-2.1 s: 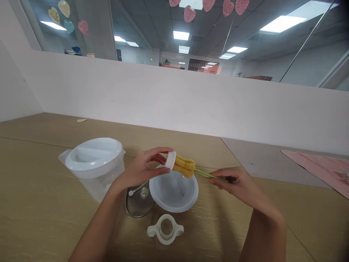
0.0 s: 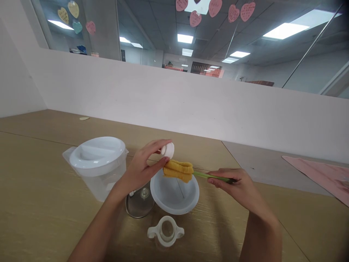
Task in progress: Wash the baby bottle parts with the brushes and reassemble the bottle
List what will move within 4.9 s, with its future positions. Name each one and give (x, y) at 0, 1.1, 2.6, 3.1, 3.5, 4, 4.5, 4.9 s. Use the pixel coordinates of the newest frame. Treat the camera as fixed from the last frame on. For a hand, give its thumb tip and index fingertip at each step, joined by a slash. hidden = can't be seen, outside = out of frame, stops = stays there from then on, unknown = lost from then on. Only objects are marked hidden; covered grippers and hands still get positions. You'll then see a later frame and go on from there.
yellow sponge brush with green handle: (195, 173) (194, 169) (204, 160) (204, 160) (206, 159) (201, 159) (214, 144) (196, 165)
white screw collar ring: (168, 151) (175, 155) hidden (145, 193) stops
clear baby bottle with white handles: (166, 232) (166, 232) (166, 232) (166, 232) (166, 232) (173, 236) (173, 166) (161, 159)
left hand: (168, 157)/(172, 142) (167, 168)/(173, 142) unknown
right hand: (208, 180)/(204, 180) (205, 177)/(201, 179) (217, 170)/(215, 171) (216, 169)/(214, 171) (218, 167)/(216, 168) (213, 166)/(212, 168) (226, 162)/(221, 154) (217, 174)/(209, 169)

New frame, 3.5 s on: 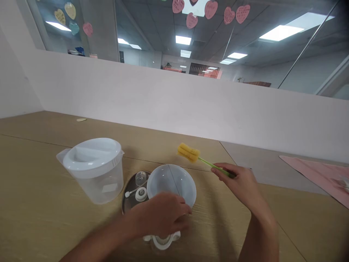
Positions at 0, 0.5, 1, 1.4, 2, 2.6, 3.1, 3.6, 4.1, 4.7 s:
yellow sponge brush with green handle: (202, 160) (193, 157) (206, 144) (183, 164) (169, 169) hidden hidden hidden hidden (200, 169)
clear baby bottle with white handles: (162, 239) (168, 240) (167, 168) (157, 161) (162, 164) (164, 163) (162, 162) (165, 171) (164, 172) (154, 158)
left hand: (185, 228)/(185, 220) (160, 251)/(172, 233) (166, 170)/(165, 153) (165, 168)/(164, 151) (160, 169)/(168, 156) (164, 169)/(172, 156) (163, 169)/(169, 154) (164, 175)/(173, 160) (164, 177)/(173, 162) (159, 170)/(171, 164)
right hand: (213, 168)/(212, 169) (209, 167)/(208, 169) (221, 163)/(217, 154) (212, 176)/(205, 170) (187, 176)/(179, 173) (190, 179)/(183, 174) (190, 177)/(183, 173) (184, 183)/(176, 180) (193, 182)/(185, 178) (228, 171)/(223, 169)

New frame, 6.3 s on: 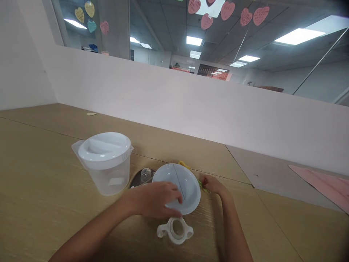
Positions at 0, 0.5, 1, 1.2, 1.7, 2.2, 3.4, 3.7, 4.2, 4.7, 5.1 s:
thin wire straw brush: (179, 182) (179, 182) (180, 177) (186, 175) hidden hidden (209, 155) (211, 166) (196, 168) (203, 170) (208, 171)
weighted straw with round disc: hidden hidden hidden hidden (174, 172) (178, 172) (180, 173) (182, 171) stops
right hand: (206, 188)/(203, 186) (196, 171)/(194, 174) (183, 182)/(177, 180) (185, 176)/(180, 175) (202, 165)/(203, 164) (195, 167)/(195, 165) (188, 166)/(188, 167) (219, 169)/(210, 169) (199, 168)/(197, 172) (188, 167)/(186, 170) (194, 168)/(191, 170)

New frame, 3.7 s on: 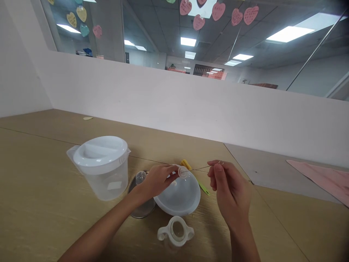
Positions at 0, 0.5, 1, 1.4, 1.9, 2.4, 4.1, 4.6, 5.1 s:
white screw collar ring: (146, 195) (146, 195) (146, 195) (146, 195) (146, 195) (146, 195) (146, 195) (146, 195) (151, 187)
thin wire straw brush: (201, 168) (190, 170) (196, 171) (201, 172) (209, 173) hidden (169, 190) stops
weighted straw with round disc: (181, 172) (180, 173) (178, 171) (180, 171) (187, 177) (174, 170) (180, 192) (168, 195) (177, 185)
left hand: (179, 175)/(180, 176) (181, 176)/(181, 180) (180, 174)/(180, 177) (183, 175)/(185, 176) (186, 179)/(187, 179) (175, 171)/(177, 172) (148, 188)/(149, 187) unknown
right hand: (216, 168)/(208, 169) (197, 168)/(195, 172) (186, 168)/(184, 171) (192, 168)/(189, 171) (233, 169)/(225, 174) (275, 164)/(269, 169) (181, 191)/(179, 191) (173, 198)/(170, 198) (178, 180)/(176, 179)

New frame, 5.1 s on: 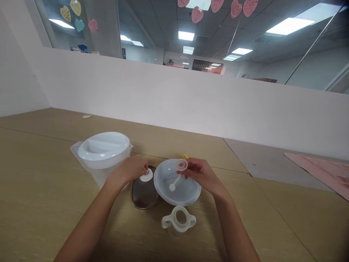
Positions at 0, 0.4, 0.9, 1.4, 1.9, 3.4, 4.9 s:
white screw collar ring: (153, 180) (158, 172) (164, 171) (175, 170) (186, 171) (195, 173) (177, 214)
weighted straw with round disc: (179, 174) (182, 195) (183, 205) (181, 218) (181, 221) (181, 221) hidden
clear silicone nipple: (152, 178) (155, 173) (161, 169) (170, 167) (180, 169) (186, 172) (180, 207)
right hand: (179, 171)/(177, 171) (183, 195)/(181, 194) (184, 202)/(181, 203) (186, 211)/(178, 210) (179, 178)/(177, 154) (184, 184)/(184, 165) (177, 218)/(174, 203)

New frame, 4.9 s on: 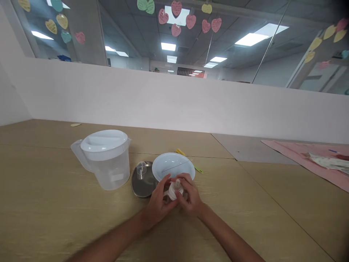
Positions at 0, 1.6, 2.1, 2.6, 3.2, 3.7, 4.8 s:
clear baby bottle with white handles: (173, 196) (174, 209) (175, 205) (172, 202) (172, 206) (172, 206) (174, 201)
left hand: (176, 199)/(170, 177) (168, 195)/(163, 174) (174, 199)/(167, 175) (171, 196)/(171, 178) (175, 205)/(170, 174) (179, 205)/(172, 176) (157, 178)/(155, 163)

